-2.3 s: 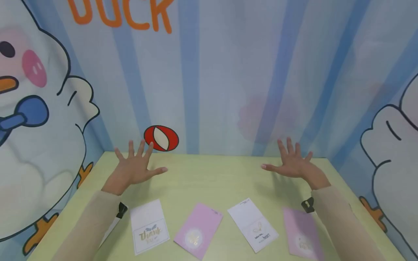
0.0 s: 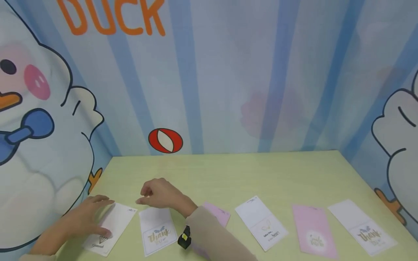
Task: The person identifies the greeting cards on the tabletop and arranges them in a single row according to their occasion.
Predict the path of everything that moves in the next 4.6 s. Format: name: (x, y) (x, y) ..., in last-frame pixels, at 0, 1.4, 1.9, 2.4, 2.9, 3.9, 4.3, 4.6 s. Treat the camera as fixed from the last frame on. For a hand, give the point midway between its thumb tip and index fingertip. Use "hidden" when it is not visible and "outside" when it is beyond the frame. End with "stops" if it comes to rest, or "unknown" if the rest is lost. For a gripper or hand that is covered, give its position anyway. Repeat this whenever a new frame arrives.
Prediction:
white card with diamond drawing: (110, 228) (107, 230) (107, 229) (105, 231) (107, 210) (141, 183) (147, 179) (151, 179)
left hand: (120, 211) (123, 215) (123, 216) (116, 212) (113, 197) (139, 176) (144, 173) (147, 173)
right hand: (145, 194) (124, 216) (124, 216) (125, 213) (131, 199) (158, 177) (163, 173) (166, 173)

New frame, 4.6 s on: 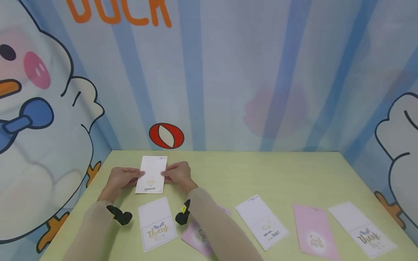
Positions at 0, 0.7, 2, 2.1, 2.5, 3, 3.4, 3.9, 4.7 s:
left hand: (147, 169) (147, 172) (161, 167) (165, 167) (183, 175) (216, 185) (235, 203) (248, 209) (249, 212)
right hand: (166, 169) (167, 173) (169, 171) (172, 171) (198, 173) (231, 181) (244, 195) (251, 205) (252, 208)

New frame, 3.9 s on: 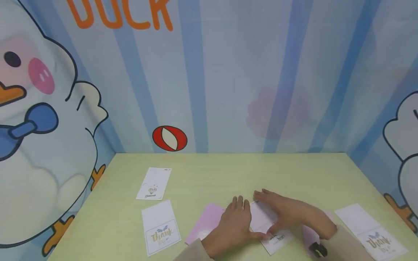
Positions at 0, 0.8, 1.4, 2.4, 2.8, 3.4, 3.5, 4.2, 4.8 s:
white card with heart message: (265, 224) (265, 226) (267, 227) (262, 207) (254, 195) (230, 183) (224, 181) (195, 176) (183, 179)
left hand: (252, 212) (254, 214) (254, 217) (248, 196) (239, 186) (218, 174) (212, 173) (186, 168) (176, 171)
right hand: (256, 208) (256, 211) (256, 212) (262, 192) (259, 186) (241, 175) (235, 174) (207, 169) (195, 172)

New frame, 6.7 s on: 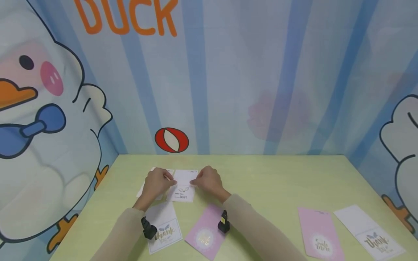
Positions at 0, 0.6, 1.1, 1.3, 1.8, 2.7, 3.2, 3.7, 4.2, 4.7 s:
white Thank You card: (163, 227) (163, 227) (163, 227) (165, 222) (162, 227) (162, 229) (163, 232) (164, 229) (168, 209) (183, 188)
left hand: (176, 178) (168, 190) (163, 206) (162, 212) (163, 217) (162, 221) (163, 224) (161, 216) (160, 198) (172, 180)
right hand: (195, 180) (185, 191) (175, 203) (171, 207) (162, 216) (163, 220) (166, 223) (173, 212) (181, 197) (194, 179)

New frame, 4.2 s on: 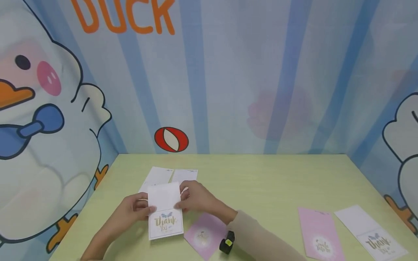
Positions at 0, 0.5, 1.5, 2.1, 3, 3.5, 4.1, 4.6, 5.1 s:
white Thank You card: (165, 210) (180, 188) (207, 181) (210, 184) stops
left hand: (159, 198) (171, 179) (197, 175) (200, 177) (200, 178) (215, 172) (273, 184) (315, 202) unknown
right hand: (180, 197) (194, 179) (217, 175) (219, 177) (221, 180) (230, 168) (289, 177) (323, 196) (342, 209)

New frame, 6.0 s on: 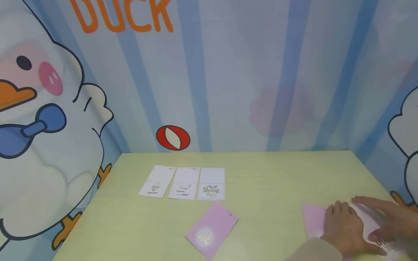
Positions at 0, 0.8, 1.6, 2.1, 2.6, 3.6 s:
white Thank You card: (372, 229) (377, 230) (375, 229) (377, 229) (372, 212) (298, 188)
left hand: (353, 223) (345, 217) (342, 217) unknown
right hand: (345, 209) (346, 210) (345, 208) (348, 204) (359, 190) (303, 179)

